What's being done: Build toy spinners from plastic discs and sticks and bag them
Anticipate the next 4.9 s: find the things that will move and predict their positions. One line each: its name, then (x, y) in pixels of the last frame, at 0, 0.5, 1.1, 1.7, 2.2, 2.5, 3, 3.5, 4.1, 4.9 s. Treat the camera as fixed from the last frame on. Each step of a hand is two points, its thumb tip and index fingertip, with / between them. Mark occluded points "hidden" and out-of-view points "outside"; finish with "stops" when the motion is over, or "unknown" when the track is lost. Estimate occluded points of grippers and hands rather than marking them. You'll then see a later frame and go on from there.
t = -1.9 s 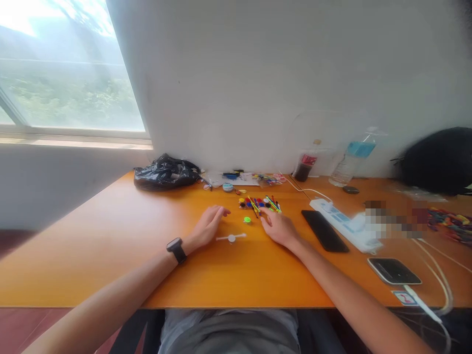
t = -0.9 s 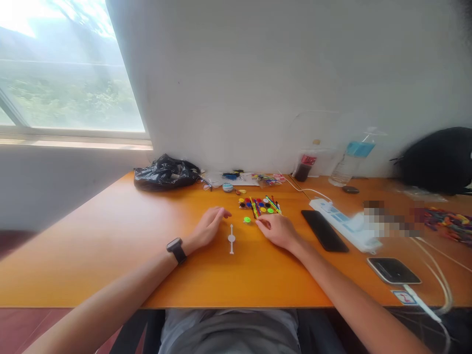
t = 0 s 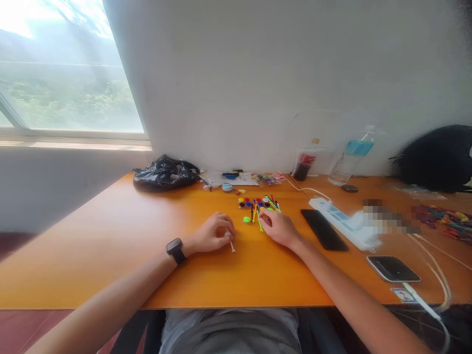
white spinner: (229, 236) (215, 229) hidden hidden hidden hidden hidden hidden hidden hidden
green plastic disc: (246, 219) (246, 219) (246, 219) (246, 220) (237, 235) stops
green plastic stick: (271, 203) (268, 202) (274, 205) (252, 221) (246, 236) (242, 230) (238, 230) stops
left hand: (234, 236)/(235, 239) (212, 224)/(228, 219) (227, 225)/(232, 218) (213, 224)/(229, 212) (232, 227)/(240, 229) (230, 222)/(239, 225) (236, 232)/(237, 235) (237, 234)/(239, 236) (236, 235)/(236, 240) (238, 236)/(239, 231)
right hand: (261, 219)/(261, 222) (265, 210)/(264, 212) (272, 206)/(265, 208) (249, 226)/(246, 215) (245, 240)/(239, 231) (245, 229)/(245, 234) (240, 231)/(242, 232) (240, 232)/(241, 236) (239, 233)/(242, 235) (250, 217)/(248, 223)

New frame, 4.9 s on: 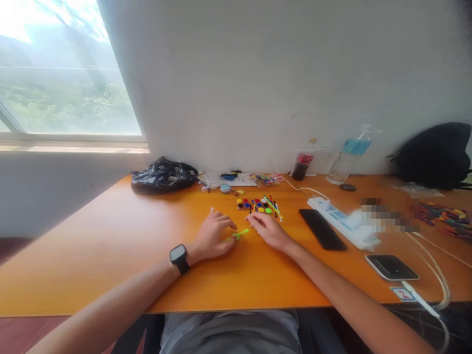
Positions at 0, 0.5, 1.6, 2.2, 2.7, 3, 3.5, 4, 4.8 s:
green plastic disc: (237, 237) (236, 236) (236, 236) (236, 236) (236, 236) (236, 236) (236, 236) (224, 225) (216, 220)
green plastic stick: (237, 235) (237, 235) (237, 235) (237, 235) (237, 235) (237, 235) (237, 234) (226, 223) (217, 218)
left hand: (236, 237)/(237, 233) (229, 219)/(234, 224) (227, 219)/(223, 207) (229, 219)/(228, 208) (235, 228)/(230, 208) (238, 239)/(234, 210) (241, 252)/(243, 229) (225, 225)/(229, 229) (217, 219)/(219, 212)
right hand: (248, 218)/(247, 224) (252, 211)/(260, 232) (267, 205)/(265, 200) (271, 206)/(267, 204) (261, 213)/(258, 212) (262, 210)/(261, 210) (258, 216)/(255, 218) (253, 223)/(251, 224) (254, 227)/(250, 223)

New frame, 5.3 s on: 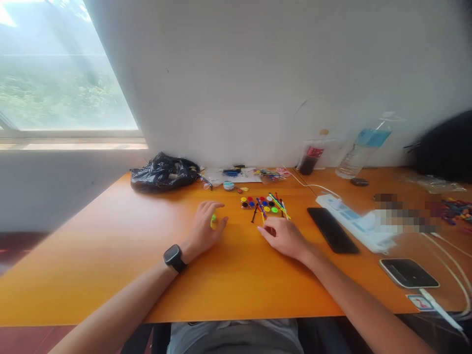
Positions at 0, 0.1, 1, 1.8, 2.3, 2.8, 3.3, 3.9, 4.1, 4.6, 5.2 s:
yellow plastic stick: (263, 217) (264, 217) (260, 230) (254, 226) (242, 234) (236, 234) stops
yellow plastic disc: (243, 200) (243, 200) (243, 200) (242, 219) (240, 236) hidden hidden hidden hidden hidden hidden
left hand: (225, 217)/(225, 208) (225, 217)/(225, 209) (230, 213)/(240, 200) unknown
right hand: (260, 227)/(270, 236) (260, 228)/(270, 236) (263, 232)/(259, 236) (259, 228)/(257, 231) (253, 232)/(246, 235) (246, 228)/(243, 231) (245, 228)/(241, 231) (242, 229)/(238, 230) stops

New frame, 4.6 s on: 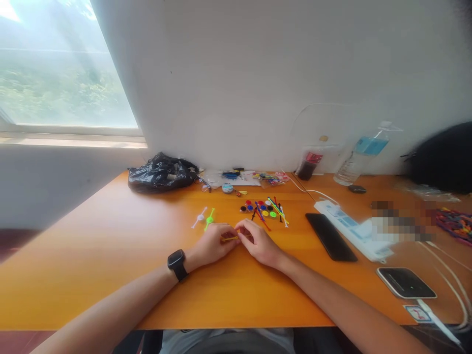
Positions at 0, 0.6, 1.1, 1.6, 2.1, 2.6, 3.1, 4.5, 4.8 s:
left hand: (238, 241)/(238, 242) (236, 239)/(237, 244) (235, 240)/(237, 245) (235, 241)/(237, 246) (234, 241)/(236, 247) (234, 241)/(236, 246) (233, 241)/(233, 247) (232, 229)/(234, 223) (232, 228)/(235, 224)
right hand: (239, 234)/(235, 234) (238, 235)/(235, 234) (238, 235)/(234, 235) (237, 236)/(234, 235) (238, 237)/(234, 236) (238, 237)/(234, 235) (238, 236)/(235, 235) (259, 212)/(258, 218) (256, 221)/(251, 216)

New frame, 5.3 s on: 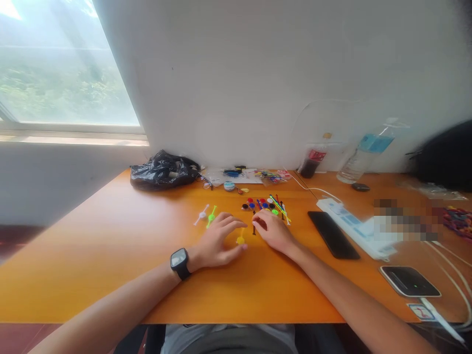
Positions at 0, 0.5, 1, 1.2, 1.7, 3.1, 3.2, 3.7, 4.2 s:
yellow plastic stick: (241, 239) (237, 243) (228, 230) (223, 225) (213, 209) (213, 219) stops
yellow plastic disc: (240, 241) (237, 243) (228, 231) (223, 223) hidden (213, 219) stops
black plastic stick: (254, 223) (254, 225) (252, 222) (250, 222) (252, 214) (246, 222) (244, 225) (244, 229) (243, 230)
black plastic disc: (245, 206) (245, 206) (245, 206) (245, 206) (245, 206) (238, 223) (239, 229) (242, 234) (242, 233)
left hand: (246, 245)/(250, 228) (248, 259)/(256, 242) (232, 228)/(237, 229) (227, 224)/(230, 219) (215, 226)/(226, 219) (237, 238)/(240, 214) (237, 236)/(241, 216) (239, 233)/(244, 233) (236, 231)/(241, 234)
right hand: (256, 222)/(254, 224) (255, 223)/(253, 226) (254, 222)/(252, 225) (254, 223)/(254, 228) (261, 216)/(257, 219) (258, 225)/(251, 229) (258, 226)/(253, 232) (249, 229)/(244, 230) (248, 231)/(244, 234)

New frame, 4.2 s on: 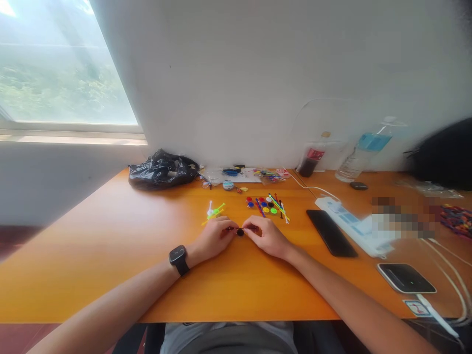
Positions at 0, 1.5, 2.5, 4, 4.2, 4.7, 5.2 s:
red plastic stick: (260, 209) (260, 209) (260, 209) (259, 207) (256, 209) (255, 216) (255, 218)
left hand: (235, 229)/(240, 233) (239, 231)/(240, 237) (238, 233)/(239, 240) (234, 223)/(238, 220) (234, 222)/(238, 221) (234, 223)/(238, 221) (246, 250)/(254, 226)
right hand: (247, 229)/(243, 232) (248, 233)/(247, 236) (247, 234)/(247, 236) (261, 218)/(260, 218) (257, 219)/(257, 220) stops

